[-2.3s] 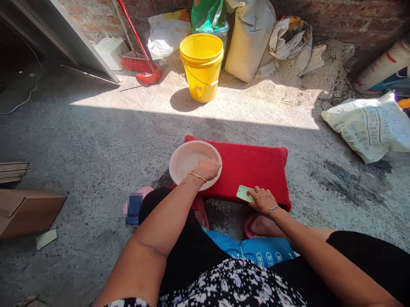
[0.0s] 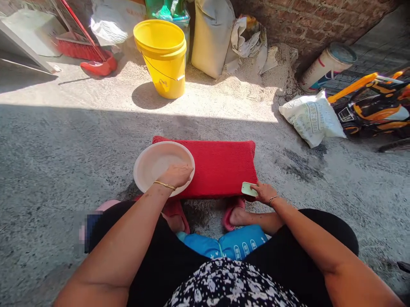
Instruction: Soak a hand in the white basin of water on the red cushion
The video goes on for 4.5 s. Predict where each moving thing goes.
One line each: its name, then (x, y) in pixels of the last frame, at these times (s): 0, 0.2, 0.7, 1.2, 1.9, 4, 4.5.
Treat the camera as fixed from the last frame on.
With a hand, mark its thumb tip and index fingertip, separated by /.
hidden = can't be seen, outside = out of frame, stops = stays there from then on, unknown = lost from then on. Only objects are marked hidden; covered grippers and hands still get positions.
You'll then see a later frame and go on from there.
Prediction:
light green scrub brush: (249, 189) (273, 188) (207, 187) (243, 178) (272, 179) (239, 190) (221, 192)
left hand: (190, 178)/(190, 173) (189, 176)/(191, 171) (190, 177)/(193, 172) (189, 178)/(190, 175) (187, 179)/(190, 174) (147, 248)/(150, 224) (136, 271)/(157, 253)
right hand: (256, 196)/(251, 189) (275, 192)/(273, 189) (214, 196)/(209, 186) (248, 185)/(244, 178) (272, 183)/(270, 181) (240, 195)/(240, 191) (220, 199)/(221, 191)

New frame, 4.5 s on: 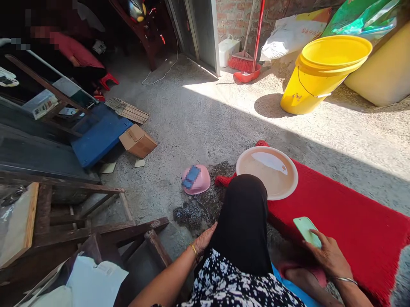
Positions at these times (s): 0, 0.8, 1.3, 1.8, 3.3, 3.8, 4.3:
light green scrub brush: (307, 232) (284, 214) (365, 256) (352, 257) (390, 267) (347, 223) (396, 262)
left hand: (218, 219)/(228, 223) (341, 193)/(350, 188) (299, 214)/(299, 212) (289, 240)/(286, 240) (302, 241)/(301, 242) (310, 237)/(307, 235) (297, 223)/(290, 218)
right hand: (304, 238)/(306, 230) (282, 220)/(285, 211) (353, 259)/(365, 259) (346, 266)/(361, 263) (373, 268)/(391, 269) (336, 229)/(346, 222) (397, 266)/(395, 262)

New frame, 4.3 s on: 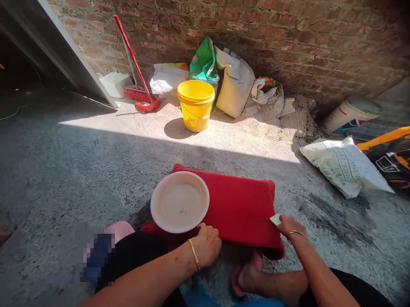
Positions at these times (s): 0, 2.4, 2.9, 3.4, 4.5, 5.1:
light green scrub brush: (277, 220) hidden (208, 181) (297, 208) (261, 195) (310, 222)
left hand: (215, 246)/(212, 242) (221, 246)/(219, 239) (220, 241)/(219, 234) (219, 245)/(221, 239) (219, 248)/(223, 241) (217, 230)/(219, 226)

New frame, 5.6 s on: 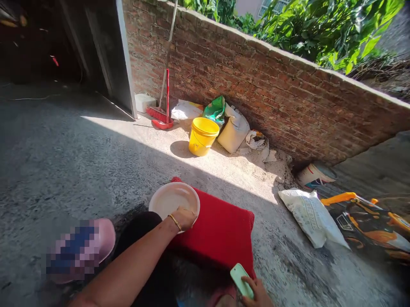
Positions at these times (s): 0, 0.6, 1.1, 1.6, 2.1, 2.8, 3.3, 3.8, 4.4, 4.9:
light green scrub brush: (242, 281) (233, 278) (216, 240) (249, 256) (211, 250) (215, 242) (192, 245) (247, 270) (243, 232) (206, 199)
right hand: (244, 296)/(237, 279) (238, 295)/(231, 281) (215, 251)/(217, 241) (247, 258)/(245, 254) (214, 262)/(211, 249) (217, 255)/(216, 242) (198, 256)/(196, 244) (249, 273)/(245, 266) (245, 239)/(244, 231) (210, 206)/(209, 199)

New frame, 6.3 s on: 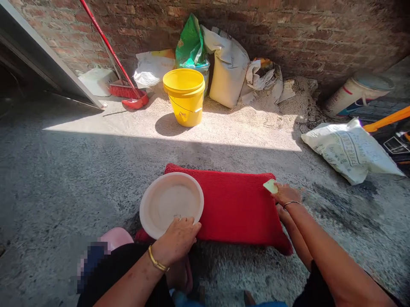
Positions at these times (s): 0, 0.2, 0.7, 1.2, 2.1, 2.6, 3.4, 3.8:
light green scrub brush: (271, 187) (217, 186) (286, 201) (213, 204) (235, 212) (221, 226) (246, 229) (285, 223)
left hand: (194, 238)/(198, 230) (195, 236)/(197, 228) (193, 233)/(198, 225) (193, 228)/(197, 222) (194, 229)/(197, 222) (192, 229)/(196, 220) (194, 230)/(198, 220) (196, 229)/(200, 221)
right hand: (269, 192)/(272, 186) (221, 194)/(219, 184) (284, 204)/(284, 198) (221, 213)/(218, 200) (242, 222)/(237, 209) (226, 235)/(222, 223) (253, 239)/(249, 225) (288, 230)/(282, 220)

